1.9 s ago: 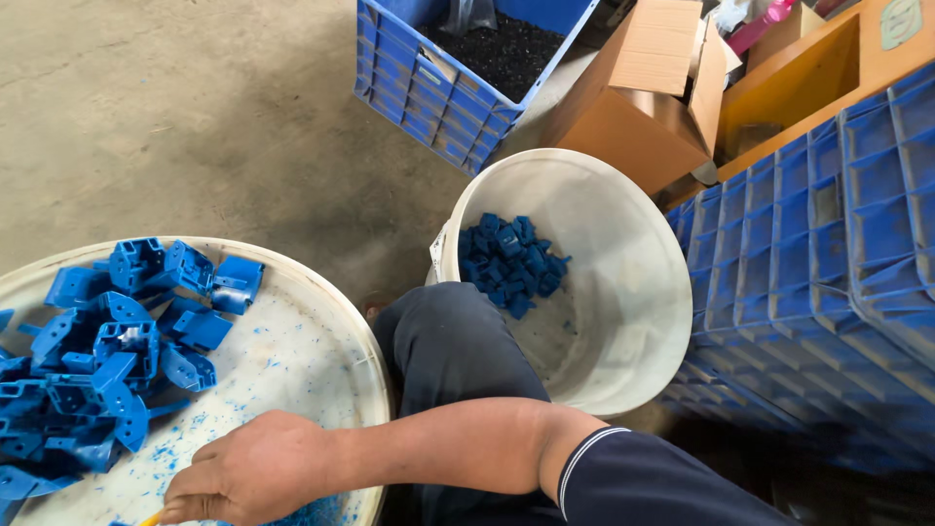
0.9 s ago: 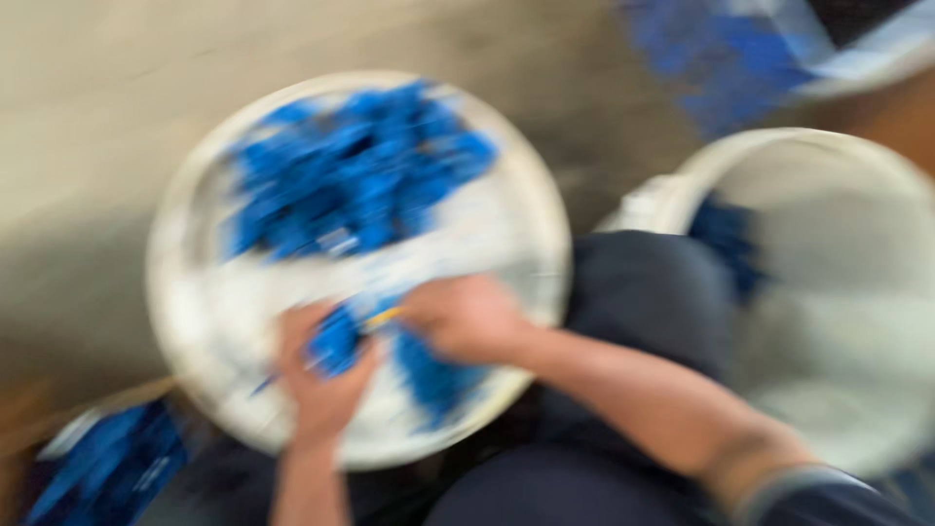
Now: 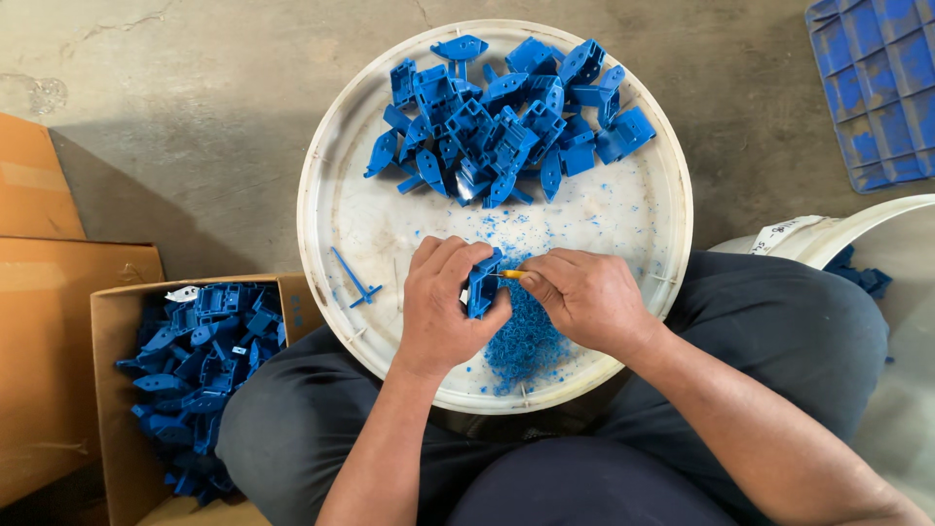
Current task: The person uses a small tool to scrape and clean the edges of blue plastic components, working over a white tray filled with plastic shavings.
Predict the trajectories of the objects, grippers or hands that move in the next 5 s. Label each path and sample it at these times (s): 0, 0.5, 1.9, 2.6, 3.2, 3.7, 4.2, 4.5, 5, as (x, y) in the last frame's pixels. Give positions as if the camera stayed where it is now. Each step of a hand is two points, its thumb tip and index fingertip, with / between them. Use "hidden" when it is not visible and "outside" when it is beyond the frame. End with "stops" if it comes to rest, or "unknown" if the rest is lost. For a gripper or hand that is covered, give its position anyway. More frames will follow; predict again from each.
right hand: (520, 279)/(527, 272) (521, 277)/(527, 273) (509, 286)/(507, 272) (526, 277)/(523, 278) (532, 287)/(524, 285) (523, 280)/(522, 290) (530, 288)/(519, 273) stops

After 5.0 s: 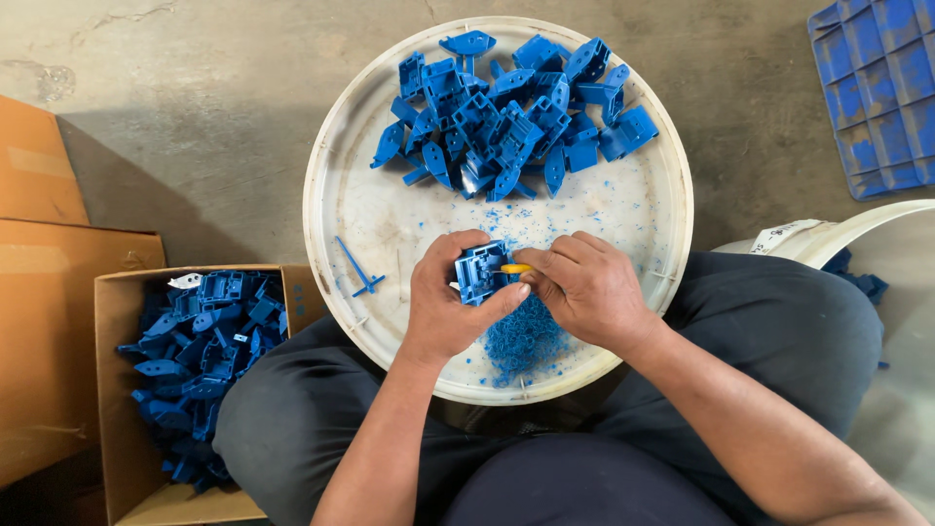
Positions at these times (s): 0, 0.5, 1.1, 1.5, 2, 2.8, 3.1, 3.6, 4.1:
yellow-handled knife: (514, 269) (513, 269) (512, 269) (511, 268) (506, 290) (515, 288) (514, 289) (513, 285) (512, 281)
left hand: (522, 293)/(487, 246) (522, 289)/(488, 245) (523, 289)/(492, 247) (522, 287)/(492, 246) (506, 307)/(494, 263) (508, 320)/(499, 266) (512, 325)/(503, 267) (520, 310)/(501, 262) (518, 313)/(498, 259)
right hand: (528, 279)/(519, 257) (529, 281)/(518, 255) (528, 282)/(518, 256) (533, 276)/(517, 256) (519, 294)/(520, 293) (526, 302)/(520, 273) (526, 301)/(520, 276) (527, 294)/(519, 274) (521, 290)/(520, 278)

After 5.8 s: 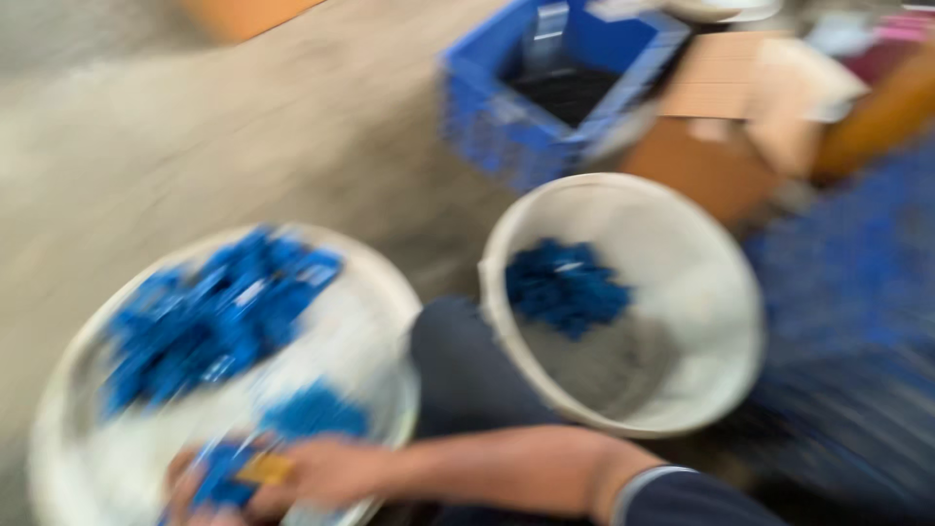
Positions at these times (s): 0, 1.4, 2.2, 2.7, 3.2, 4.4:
yellow-handled knife: (267, 469) (299, 453) (304, 443) (313, 454) (308, 427) (349, 401)
blue plastic housing: hidden (242, 489) (199, 498) (197, 499) (234, 492) outside
right hand: (285, 481)/(286, 483) (272, 488)/(306, 451) (281, 496)/(323, 450) (288, 489)/(331, 459) (291, 472)/(289, 434) (336, 429)/(331, 423)

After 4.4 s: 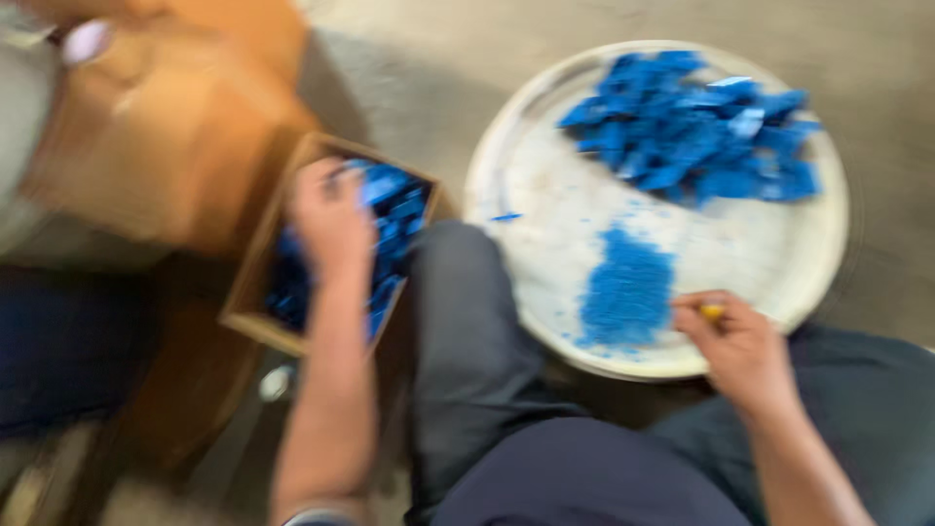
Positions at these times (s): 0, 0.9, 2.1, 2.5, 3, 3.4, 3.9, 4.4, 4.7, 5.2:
yellow-handled knife: (710, 311) (857, 240) (719, 270) (703, 277) (685, 285) (686, 290) (681, 293) (673, 294) (669, 295) (662, 309)
blue plastic housing: (345, 178) hidden hidden hidden (396, 223) stops
blue plastic housing: (789, 178) (842, 196) (661, 253) (644, 268) (652, 279) (658, 287) stops
left hand: (355, 175)/(342, 169) (627, 260)/(613, 234) (599, 220)/(613, 221) (603, 229)/(600, 242) (646, 245)/(641, 247) (647, 261)/(652, 253) stops
right hand: (676, 315)/(671, 305) (798, 215)/(822, 200) (705, 285)/(706, 259) (684, 275)/(672, 250) (646, 314)/(665, 276) (632, 333)/(672, 284) (630, 335)/(673, 293) (621, 336)/(675, 303) (621, 333)/(675, 309) (620, 327)/(674, 326)

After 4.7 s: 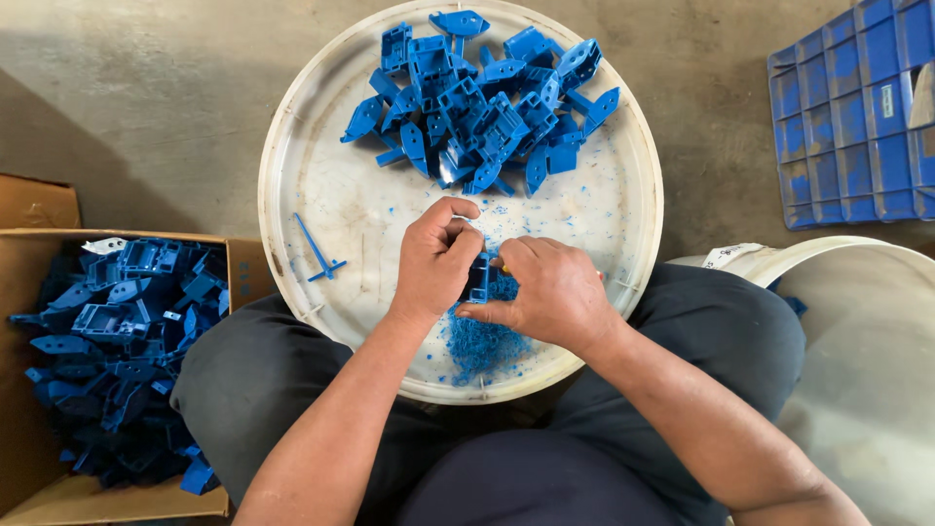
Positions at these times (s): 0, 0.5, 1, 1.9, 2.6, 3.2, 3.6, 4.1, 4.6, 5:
yellow-handled knife: (500, 263) (498, 279) (515, 263) (509, 254) (514, 250) (511, 251) (509, 255) (509, 252) (506, 264) (514, 255)
blue plastic housing: (476, 278) (478, 275) (479, 253) (479, 258) (482, 261) (480, 264) (480, 263) (478, 262) (479, 261) (477, 253)
left hand: (475, 237)/(479, 222) (473, 232)/(477, 217) (460, 212)/(471, 211) (461, 213)/(488, 239) (465, 214)/(486, 242) (466, 217)/(484, 244) (469, 217)/(480, 244) (467, 217)/(473, 247) (466, 215)/(467, 254) (448, 210)/(458, 248)
right hand: (464, 320)/(510, 274) (462, 314)/(514, 292) (480, 285)/(504, 267) (472, 280)/(511, 259) (471, 285)/(516, 254) (469, 288)/(514, 256) (470, 287)/(515, 260) (468, 284)/(511, 254) (469, 284)/(513, 270) (476, 279)/(513, 261)

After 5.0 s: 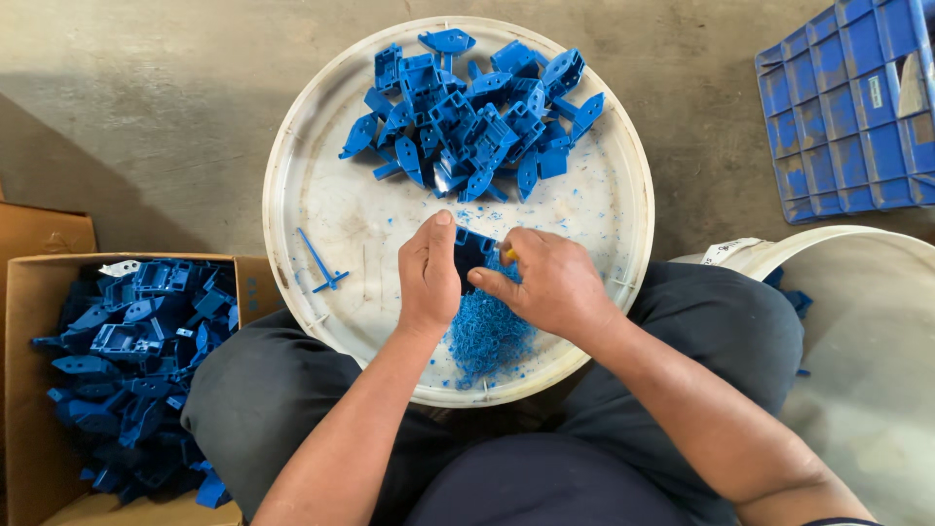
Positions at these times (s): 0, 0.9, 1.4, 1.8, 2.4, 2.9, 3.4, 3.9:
blue plastic housing: (473, 256) (475, 248) (470, 231) (475, 231) (471, 230) (468, 254) (470, 259) (470, 265)
left hand: (442, 216)/(455, 252) (448, 215)/(452, 253) (462, 229)/(459, 228) (465, 239)/(461, 234) (464, 237)/(462, 231) (451, 215)/(460, 237) (459, 217)/(461, 245) (460, 219)/(461, 247)
right hand: (474, 281)/(510, 261) (469, 276)/(500, 273) (469, 268)/(507, 250) (467, 267)/(512, 255) (470, 264)/(515, 271) (465, 298)/(502, 247) (460, 313)/(502, 252) (460, 324)/(501, 260)

